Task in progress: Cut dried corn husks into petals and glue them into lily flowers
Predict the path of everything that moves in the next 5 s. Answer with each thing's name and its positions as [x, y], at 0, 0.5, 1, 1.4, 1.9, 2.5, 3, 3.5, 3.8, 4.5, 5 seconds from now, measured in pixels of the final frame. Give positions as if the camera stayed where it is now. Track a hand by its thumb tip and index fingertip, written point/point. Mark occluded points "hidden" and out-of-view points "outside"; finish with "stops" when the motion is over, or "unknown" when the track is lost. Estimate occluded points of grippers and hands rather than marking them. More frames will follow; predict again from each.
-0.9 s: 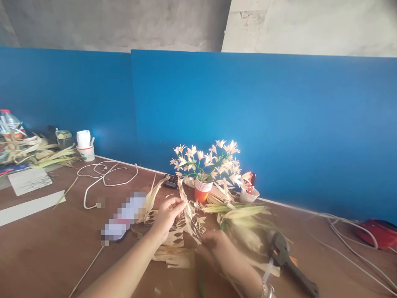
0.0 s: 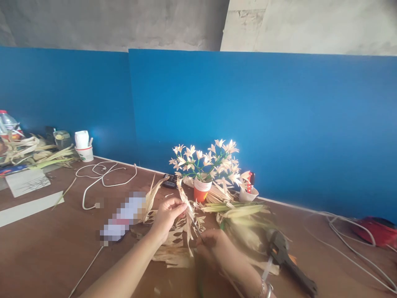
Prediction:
metal scissors: [200, 235] [200, 233] [202, 233] [203, 232] [203, 232] [203, 231] [204, 233] [203, 232] [203, 232] [213, 221] [212, 232]
narrow dried corn husk strip: [187, 207] [188, 207] [190, 209] [191, 211] [192, 213] [182, 208] [185, 210] [190, 217] [191, 217] [175, 209] [178, 218]
left hand: [189, 205]/[185, 208] [188, 204]/[185, 206] [191, 209]/[188, 210] [193, 212]/[190, 213] [194, 213]/[191, 213] [182, 201]/[179, 201] [185, 206]/[182, 206] [191, 215]/[188, 211] [191, 215]/[188, 210] [175, 204]/[175, 203] [179, 212]/[180, 214]
right hand: [199, 249]/[198, 253] [199, 247]/[198, 249] [201, 246]/[199, 251] [202, 247]/[201, 248] [195, 242]/[199, 245] [200, 244]/[204, 250] [196, 249]/[206, 258] [199, 248]/[203, 255] [200, 248]/[205, 258] [210, 233]/[210, 238] [211, 243]/[207, 242]

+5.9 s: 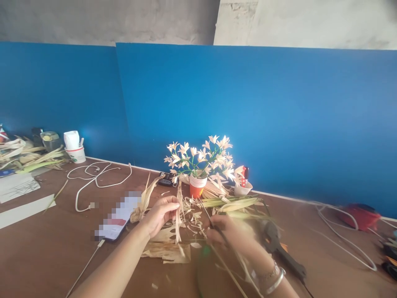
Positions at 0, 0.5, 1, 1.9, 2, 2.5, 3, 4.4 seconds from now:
metal scissors: [211, 221] hidden hidden [202, 221] [201, 221] [203, 217] [197, 216] [197, 215]
narrow dried corn husk strip: [179, 210] [182, 215] [182, 217] [183, 204] [185, 206] [184, 208] [189, 209] [190, 209]
left hand: [181, 205]/[179, 207] [186, 213]/[185, 213] [186, 213]/[185, 215] [183, 203]/[180, 205] [186, 206]/[183, 207] [184, 203]/[180, 202] [194, 215]/[190, 212] [194, 214]/[190, 212]
right hand: [209, 234]/[206, 233] [209, 246]/[203, 247] [210, 247]/[203, 250] [199, 236]/[200, 239] [197, 235]/[199, 239] [199, 235]/[197, 232] [190, 238]/[191, 233] [189, 239]/[192, 233]

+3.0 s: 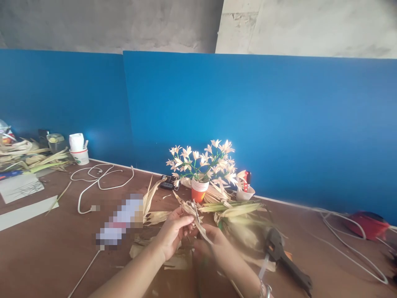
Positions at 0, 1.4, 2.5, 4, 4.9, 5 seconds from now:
metal scissors: [199, 221] [199, 220] [201, 229] [202, 231] [208, 226] [211, 225]
narrow dried corn husk strip: [191, 214] [192, 214] [192, 217] [189, 227] [180, 212] [174, 205]
left hand: [196, 220]/[192, 217] [196, 219]/[192, 217] [193, 220]/[191, 216] [192, 216]/[187, 220] [182, 206]/[178, 208] [177, 204]/[174, 206]
right hand: [191, 244]/[192, 238] [191, 244]/[193, 239] [193, 239]/[195, 241] [202, 244]/[201, 251] [209, 243]/[206, 243] [213, 241]/[210, 240]

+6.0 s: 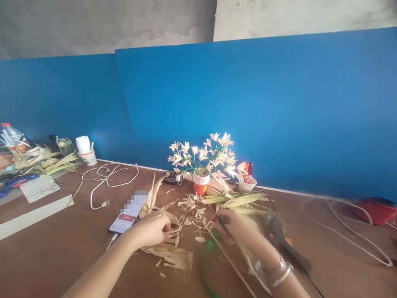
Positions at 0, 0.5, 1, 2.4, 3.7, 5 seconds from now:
metal scissors: [221, 222] [220, 221] [220, 221] [221, 221] [220, 218] [216, 205]
dried corn husk with petal cutouts: [172, 237] [172, 237] [172, 237] [174, 233] [168, 229] [198, 213]
tapered dried corn husk scrap: [167, 217] [165, 202] stops
left hand: [164, 236]/[166, 237] [172, 218]/[178, 217] [172, 232]/[175, 233] [195, 238]/[200, 239] [164, 224]/[170, 215] [189, 207]/[180, 219]
right hand: [216, 225]/[214, 226] [217, 225]/[213, 225] [218, 228]/[214, 227] [217, 225]/[214, 226] [216, 224]/[213, 223] [207, 217]/[208, 210]

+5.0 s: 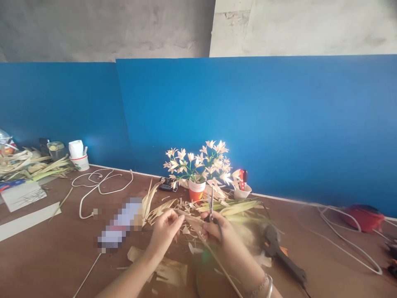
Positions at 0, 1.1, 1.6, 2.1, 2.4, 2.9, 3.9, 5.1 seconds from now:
metal scissors: [212, 214] [207, 221] [195, 223] [192, 225] [193, 226] [192, 226] [190, 227] [189, 231]
dried corn husk with petal cutouts: [193, 222] [183, 221] [164, 208] [166, 215] [167, 219] [168, 212] [167, 209] [170, 210]
left hand: [184, 215]/[175, 228] [187, 228]/[189, 232] [172, 206]/[173, 211] unknown
right hand: [203, 226]/[204, 219] [196, 230]/[198, 219] [187, 238]/[190, 241] [181, 238]/[186, 243] [182, 236]/[188, 247] [181, 237]/[189, 247] [185, 244]/[185, 249] [183, 248]/[187, 256]

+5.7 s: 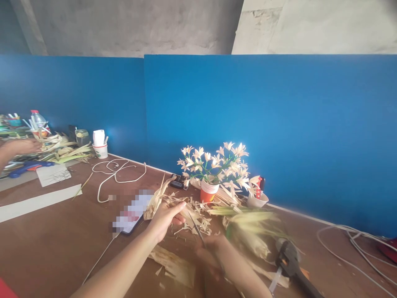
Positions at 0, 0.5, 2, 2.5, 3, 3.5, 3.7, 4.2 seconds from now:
metal scissors: [199, 233] [198, 235] [200, 249] [201, 249] [201, 250] [201, 249] [205, 239] [201, 248]
dried corn husk with petal cutouts: [182, 209] [183, 210] [185, 217] [187, 216] [187, 209] [188, 210] [186, 206] [186, 206]
left hand: [187, 202]/[186, 209] [189, 204]/[184, 213] [190, 213]/[186, 219] [191, 212]/[189, 215] [191, 215]/[187, 218] [191, 218]/[187, 218] [188, 212]/[185, 213] [190, 215]/[188, 215]
right hand: [195, 249]/[196, 259] [196, 252]/[197, 263] [205, 268]/[203, 274] [205, 263]/[207, 272] [207, 255]/[212, 268] [207, 256]/[210, 267] [204, 252]/[206, 261] [208, 260]/[209, 267]

